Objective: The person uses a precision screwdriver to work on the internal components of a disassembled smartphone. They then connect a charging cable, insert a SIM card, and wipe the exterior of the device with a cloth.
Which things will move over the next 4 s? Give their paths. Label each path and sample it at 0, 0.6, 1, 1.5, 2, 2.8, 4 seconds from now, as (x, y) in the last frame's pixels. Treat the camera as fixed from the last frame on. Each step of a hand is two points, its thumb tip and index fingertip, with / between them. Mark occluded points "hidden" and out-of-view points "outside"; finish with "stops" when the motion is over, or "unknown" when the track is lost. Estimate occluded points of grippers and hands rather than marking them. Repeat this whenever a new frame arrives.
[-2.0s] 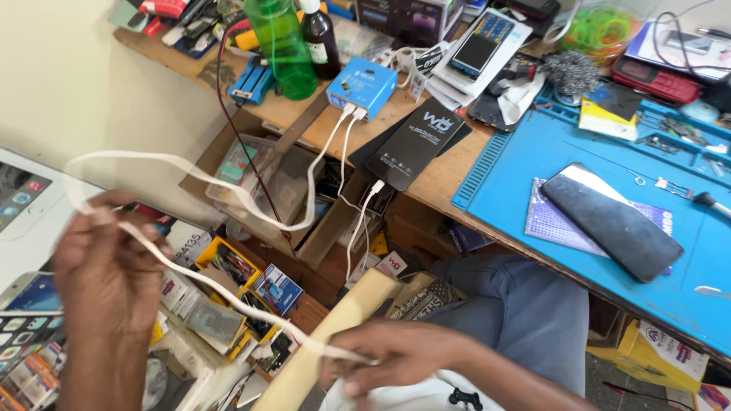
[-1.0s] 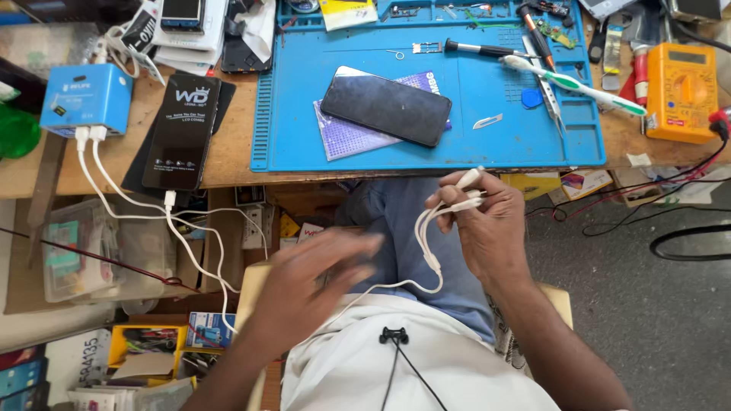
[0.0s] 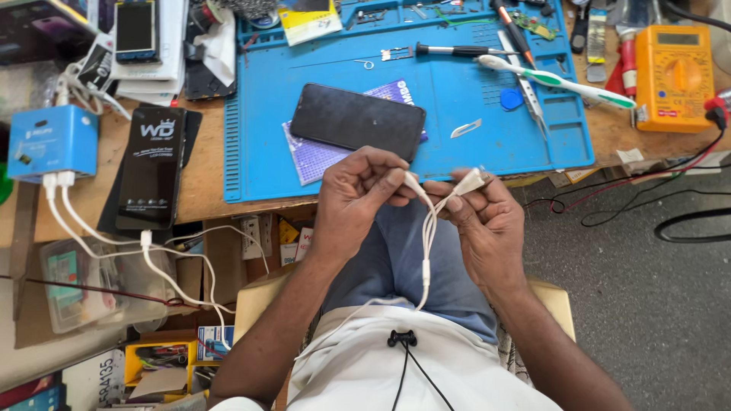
white multi-head charging cable: (426, 271) (473, 265) (497, 264) (498, 254) (496, 263) (397, 351) (397, 351)
black smartphone: (358, 123) (374, 126) (377, 131) (381, 135) (381, 135) (370, 108) (403, 149)
left hand: (399, 173)/(403, 166) (397, 180)/(424, 83) (392, 186)/(440, 105) (395, 191)/(452, 111) (394, 190)/(460, 123) (381, 193)/(471, 155) (374, 244)/(378, 231)
right hand: (453, 197)/(453, 174) (452, 202)/(452, 187) (462, 184)/(456, 174) (458, 172)/(457, 159) (456, 178)/(459, 172) (447, 178)/(443, 141) (410, 250)/(412, 221)

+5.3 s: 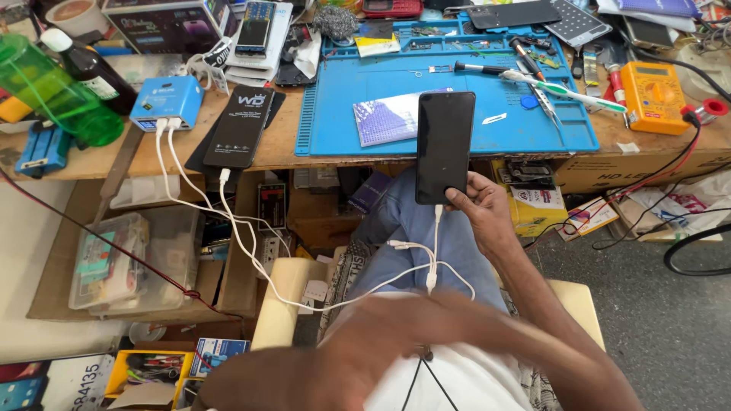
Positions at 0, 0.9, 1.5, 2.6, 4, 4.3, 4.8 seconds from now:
black smartphone: (444, 148) (448, 147) (441, 149) (438, 203) (358, 175) (365, 177) (374, 180)
SIM tray with red and white SIM card: (440, 69) (440, 69) (440, 69) (440, 69) (429, 80) (427, 78) (421, 80)
left hand: (447, 404)/(508, 358) (336, 114)/(341, 73) (419, 177)/(420, 159) (429, 206)/(433, 189) (355, 150)/(362, 150) (367, 151)/(374, 158) (380, 153)/(385, 165)
right hand: (449, 191)/(445, 178) (451, 192)/(449, 179) (447, 195)/(444, 178) (457, 205)/(468, 183) (439, 88)/(432, 77) (435, 84)/(431, 77) (430, 81)/(423, 77)

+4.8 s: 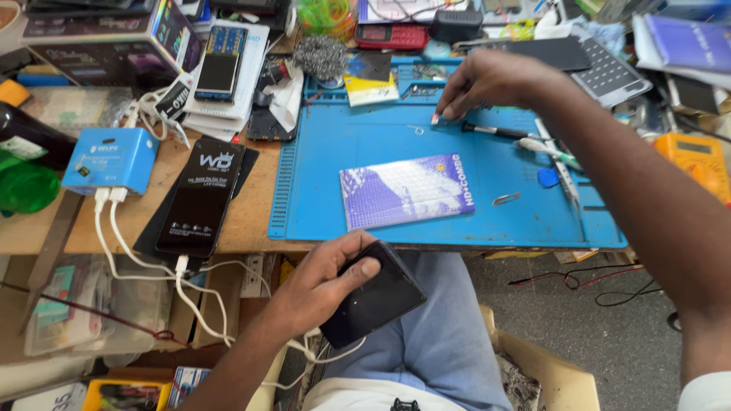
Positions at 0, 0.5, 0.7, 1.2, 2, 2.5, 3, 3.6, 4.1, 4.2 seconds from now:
black smartphone: (371, 297) (391, 309) (396, 313) (401, 318) (398, 315) (404, 315) (405, 314) (435, 297) (467, 365) (465, 378)
SIM tray with red and white SIM card: (437, 118) (448, 280) (452, 291) (451, 296) (444, 286) hidden hidden hidden hidden hidden
left hand: (381, 263)/(386, 265) (404, 292)/(410, 288) (413, 294)/(417, 293) (426, 300)/(423, 304) (422, 292)/(415, 291) (432, 293)/(425, 290) (427, 291)/(422, 292) (427, 285)/(422, 271) (438, 265)/(438, 249) (460, 255)/(457, 238)
right hand: (449, 117)/(439, 107) (469, 278)/(456, 272) (456, 291)/(449, 287) (448, 301)/(448, 296) (444, 314)/(448, 280) (435, 327)/(443, 292) (430, 328)/(442, 286) (458, 308)/(462, 277) outside outside

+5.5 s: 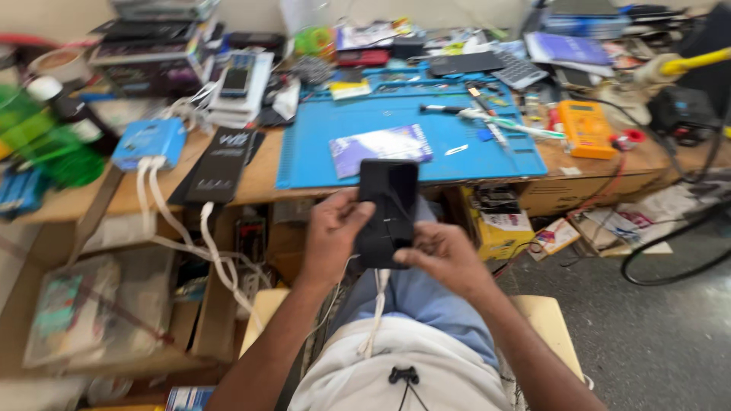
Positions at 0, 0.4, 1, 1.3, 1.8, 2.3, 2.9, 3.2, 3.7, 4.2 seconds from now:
black smartphone: (386, 213) (361, 161) (355, 164) (353, 165) (354, 164) (352, 166) stops
green and white toothbrush: (511, 124) (498, 119) (466, 153) (439, 182) (435, 186) (421, 182) (419, 176) (444, 175) (422, 178) (418, 175)
left hand: (371, 202)/(378, 191) (372, 134)/(369, 132) (381, 174)/(367, 135) (380, 178)/(367, 141) (382, 177)/(368, 141) (380, 178)/(367, 142) (379, 177)/(364, 140) stops
right hand: (399, 255)/(398, 240) (484, 121)/(482, 112) (445, 145)/(439, 139) (416, 170)/(408, 154) (408, 171)/(401, 156) (397, 163)/(390, 153) (396, 160)/(389, 149) (417, 157)/(410, 144) (401, 161)/(393, 149) (392, 155)/(382, 144)

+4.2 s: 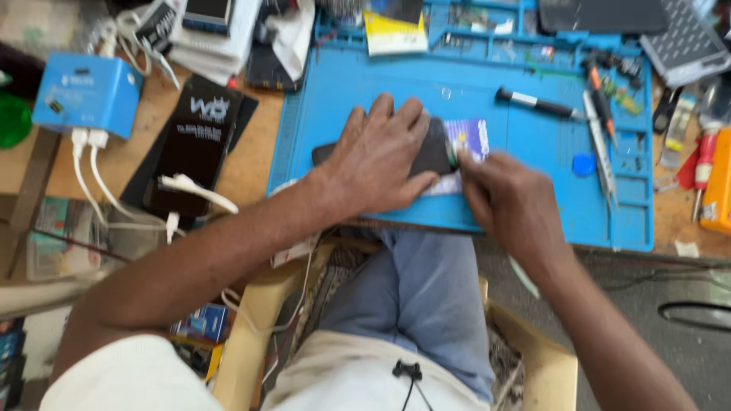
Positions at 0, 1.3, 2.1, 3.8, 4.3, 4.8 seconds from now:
green and white toothbrush: (493, 219) (450, 170) (385, 62) hidden (522, 247) (512, 238)
green spray bottle: (14, 120) hidden (321, 46) outside outside outside
right hand: (462, 170)/(452, 144) (431, 122)/(437, 57) outside (480, 94)/(480, 69) (496, 195)/(492, 164) (477, 191)/(470, 163)

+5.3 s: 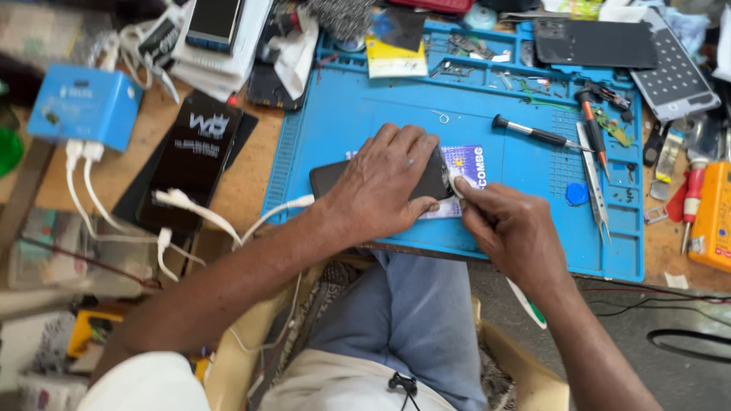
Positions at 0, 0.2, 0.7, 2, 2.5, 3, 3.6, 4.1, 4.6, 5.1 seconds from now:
black smartphone: (383, 178) (383, 179) (375, 175) (379, 181) (382, 172) (403, 175) (382, 172) (382, 175) (375, 172) (371, 173)
green and white toothbrush: (497, 249) (491, 235) (473, 211) (483, 213) (498, 225) (516, 244) (573, 163) (560, 159) stops
small white cloth: (294, 57) (294, 57) (294, 57) (294, 57) (294, 57) (294, 57) (292, 38) (497, 162) (441, 178) (439, 163)
left hand: (433, 204)/(431, 132) (432, 204)/(432, 135) (426, 206)/(429, 138) (428, 205)/(429, 130) (425, 201)/(426, 129) (441, 202)/(443, 124) (290, 45)/(291, 32) (428, 191)/(437, 137) (407, 205)/(413, 148) (404, 206)/(411, 150)
right hand: (461, 191)/(454, 167) (461, 188)/(453, 164) (455, 185)/(446, 159) (453, 186)/(445, 159) (455, 189)/(447, 160) (479, 200)/(475, 174) (532, 155)/(551, 119) (501, 162)/(503, 140) (403, 235)/(436, 169) (410, 222)/(440, 161)

